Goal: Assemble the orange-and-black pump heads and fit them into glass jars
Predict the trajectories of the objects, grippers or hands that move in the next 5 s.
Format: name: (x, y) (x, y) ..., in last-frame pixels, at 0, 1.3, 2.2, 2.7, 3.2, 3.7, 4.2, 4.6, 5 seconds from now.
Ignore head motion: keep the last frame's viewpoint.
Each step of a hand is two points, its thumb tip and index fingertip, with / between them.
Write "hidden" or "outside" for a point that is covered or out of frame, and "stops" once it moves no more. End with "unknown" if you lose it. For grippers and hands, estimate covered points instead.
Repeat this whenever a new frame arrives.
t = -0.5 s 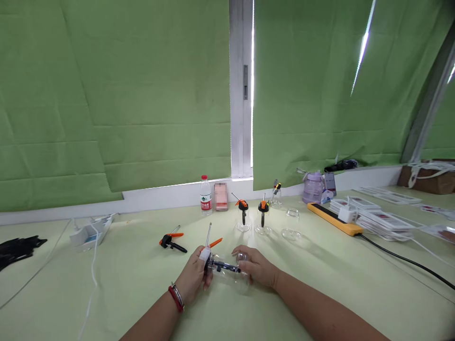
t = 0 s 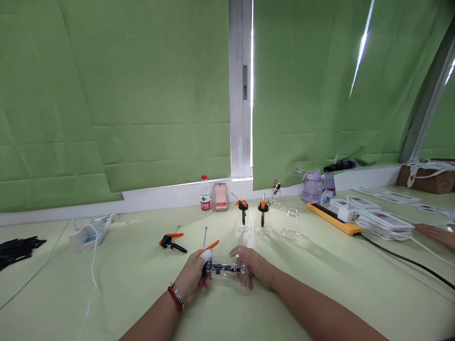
clear glass jar: (232, 270) (227, 276) (229, 260) (229, 265) (226, 262) (235, 264) (228, 265) (232, 263) (227, 262)
left hand: (213, 248)/(211, 260) (207, 245)/(208, 255) (213, 249)/(211, 250) (214, 249)/(213, 251) (207, 244)/(207, 254) (217, 251)/(214, 255) (207, 244)/(210, 258) stops
right hand: (238, 249)/(231, 256) (230, 304)/(223, 263) (240, 249)/(233, 238) (236, 264)/(232, 250) (233, 286)/(225, 248) (243, 244)/(233, 249) (232, 288)/(227, 252) (238, 254)/(233, 249) (232, 277)/(223, 254)

